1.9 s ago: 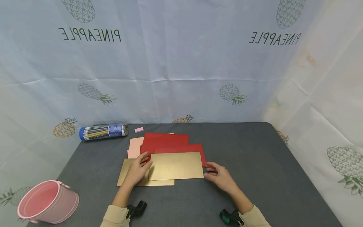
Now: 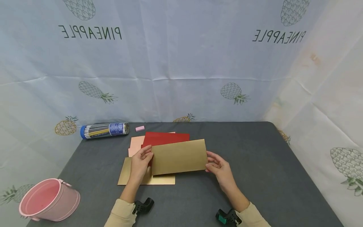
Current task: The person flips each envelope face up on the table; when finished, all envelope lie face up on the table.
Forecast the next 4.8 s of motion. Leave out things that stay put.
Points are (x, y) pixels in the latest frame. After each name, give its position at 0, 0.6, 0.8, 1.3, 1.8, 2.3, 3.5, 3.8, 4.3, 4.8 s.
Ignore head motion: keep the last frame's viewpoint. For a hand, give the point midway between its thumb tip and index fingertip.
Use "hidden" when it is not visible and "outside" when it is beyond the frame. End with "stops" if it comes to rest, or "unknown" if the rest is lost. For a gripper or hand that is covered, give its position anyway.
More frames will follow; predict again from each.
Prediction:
gold envelope: (179, 157) (183, 126) (178, 126) (192, 140) (194, 146) (197, 151) (236, 143) (241, 139) stops
left hand: (151, 150) (183, 138) (186, 141) (171, 142) (169, 145) (173, 149) (216, 140) (221, 136) (219, 136) (217, 141)
right hand: (206, 160) (203, 138) (190, 146) (195, 149) (220, 143) (222, 145) (256, 141) (261, 136) (261, 135) (264, 134)

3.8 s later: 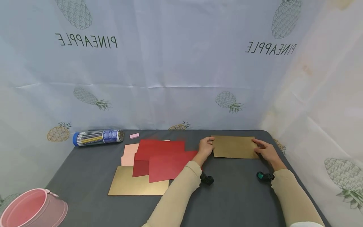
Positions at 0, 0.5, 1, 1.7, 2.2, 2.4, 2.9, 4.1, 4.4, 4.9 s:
red envelope: (174, 166) (174, 166) (174, 166) (174, 166) (174, 166) (175, 165) (175, 166) (179, 142) (180, 131) (194, 145)
left hand: (216, 143) (214, 143) (211, 148) (155, 160) (149, 162) (149, 162) (148, 162) (184, 152) (188, 150) (174, 148)
right hand: (255, 144) (256, 143) (258, 142) (222, 155) (200, 161) (199, 162) (200, 162) (199, 146) (186, 150) (192, 149)

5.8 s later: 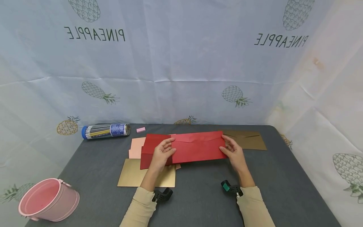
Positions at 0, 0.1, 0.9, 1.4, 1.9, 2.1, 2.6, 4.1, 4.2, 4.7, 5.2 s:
red envelope: (198, 146) (199, 148) (215, 155) (243, 149) (246, 147) (246, 147) (243, 148) stops
left hand: (175, 145) (176, 146) (193, 151) (220, 145) (225, 144) (225, 144) (221, 143) (204, 145) (197, 142) (161, 137) (146, 139)
right hand: (222, 143) (223, 143) (238, 151) (266, 147) (269, 145) (269, 145) (266, 147) (256, 146) (248, 146) (204, 149) (191, 147)

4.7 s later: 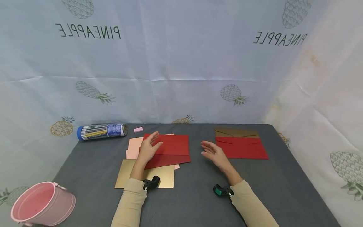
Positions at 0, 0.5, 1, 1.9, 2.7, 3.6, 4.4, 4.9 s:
red envelope: (166, 144) (166, 144) (165, 144) (169, 142) (174, 135) (189, 131) (192, 139) (194, 144)
left hand: (159, 138) (144, 139) (144, 140) (146, 139) (148, 134) (176, 135) (166, 137) (169, 140)
right hand: (203, 148) (189, 147) (188, 146) (193, 144) (197, 138) (180, 145) (218, 136) (218, 140)

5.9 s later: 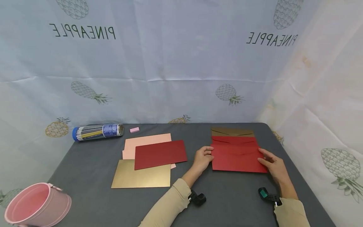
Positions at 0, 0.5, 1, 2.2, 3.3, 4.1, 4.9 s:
red envelope: (238, 157) (242, 151) (242, 149) (236, 152) stops
left hand: (215, 154) (217, 150) (216, 152) (215, 151) (142, 146) (137, 147) (141, 146)
right hand: (261, 155) (263, 150) (262, 151) (264, 150) (191, 152) stops

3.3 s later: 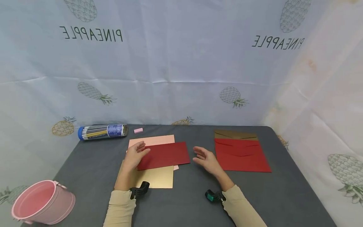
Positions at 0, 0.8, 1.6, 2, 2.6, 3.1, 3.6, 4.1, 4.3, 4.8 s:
dark red envelope: (163, 156) (165, 154) (169, 152) (170, 147) (172, 133) (187, 142) (190, 143) (188, 144) (189, 146) (201, 152)
left hand: (145, 146) (140, 148) (144, 146) (144, 144) (185, 146) (174, 143) (166, 141) (164, 143) (165, 144) (176, 150)
right hand: (195, 154) (190, 153) (193, 152) (194, 148) (186, 144) (176, 153) (211, 137) (213, 141) (214, 143) (227, 149)

